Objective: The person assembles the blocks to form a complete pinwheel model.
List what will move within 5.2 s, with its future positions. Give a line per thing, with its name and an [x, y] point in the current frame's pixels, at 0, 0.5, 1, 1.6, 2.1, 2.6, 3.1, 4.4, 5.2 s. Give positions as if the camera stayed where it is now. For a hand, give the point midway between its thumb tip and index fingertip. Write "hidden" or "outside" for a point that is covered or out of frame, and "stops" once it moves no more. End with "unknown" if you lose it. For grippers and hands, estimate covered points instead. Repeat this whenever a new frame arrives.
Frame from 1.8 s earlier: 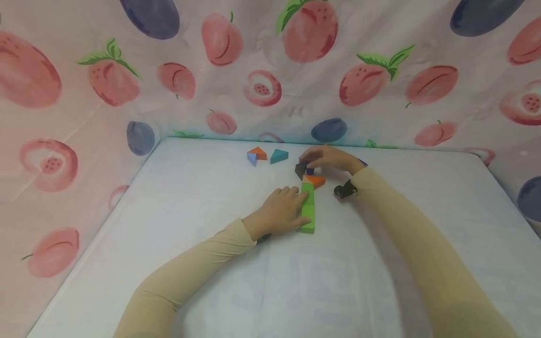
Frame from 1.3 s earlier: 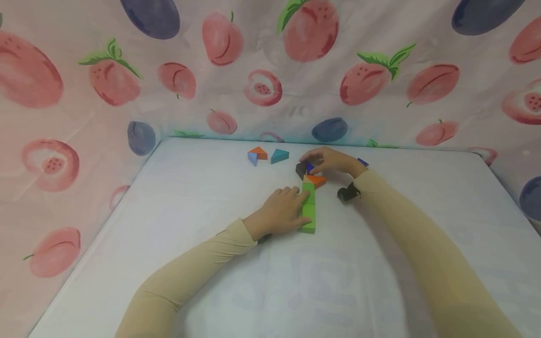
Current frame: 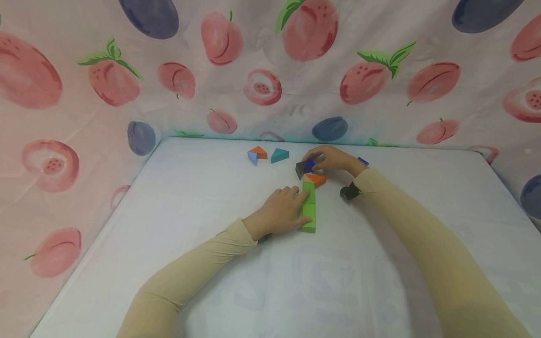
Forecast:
black trapezoid block: [300, 169] [300, 169] [300, 169] [300, 169] [300, 169] [301, 169] [307, 164] [313, 160] [303, 165]
right hand: [309, 166] [317, 165] [318, 168] [314, 170] [313, 168] [304, 165] [308, 162] [315, 156] [305, 162]

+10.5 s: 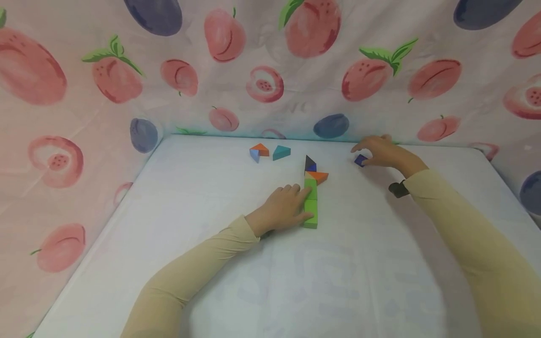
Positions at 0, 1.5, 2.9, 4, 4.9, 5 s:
dark blue trapezoid block: [361, 160] [342, 160] [298, 152] [295, 172] stops
right hand: [358, 159] [345, 162] [303, 151] [299, 167] [297, 175] [298, 175]

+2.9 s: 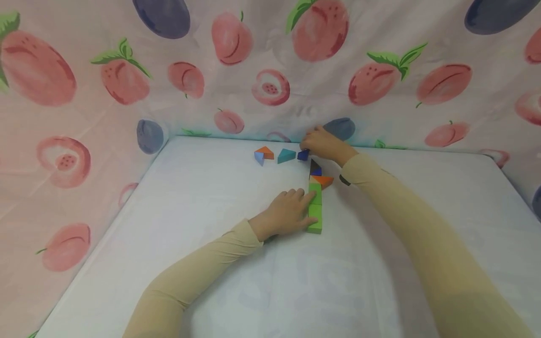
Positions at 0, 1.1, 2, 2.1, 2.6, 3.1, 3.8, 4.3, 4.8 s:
dark blue trapezoid block: [303, 155] [300, 176] stops
teal trapezoid block: [286, 156] [286, 156] [286, 156] [286, 156] [286, 156] [286, 156] [288, 154] [284, 161] [288, 182]
left hand: [317, 207] [317, 206] [318, 206] [318, 206] [318, 206] [314, 202] [288, 152] [283, 161] [286, 180]
right hand: [308, 155] [303, 171] [302, 178] [303, 178] [314, 174] [321, 193] [318, 204] stops

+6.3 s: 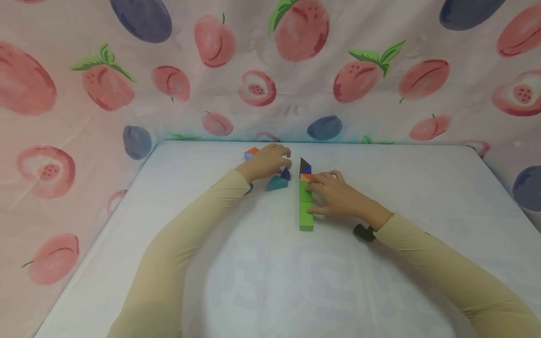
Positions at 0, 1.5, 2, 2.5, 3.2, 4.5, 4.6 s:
teal trapezoid block: [276, 183] [276, 183] [276, 183] [279, 183] [280, 179] [284, 173] [285, 172]

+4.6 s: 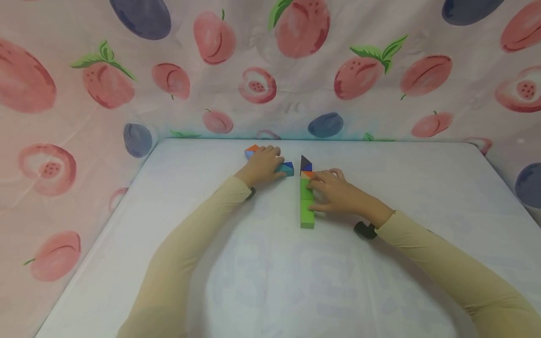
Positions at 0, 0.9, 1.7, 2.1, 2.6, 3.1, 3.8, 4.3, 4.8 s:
dark blue trapezoid block: [288, 165] [295, 165] stops
left hand: [286, 169] [292, 168] [294, 168] [294, 168] [291, 168] [273, 154] [255, 153] [250, 154] [253, 157]

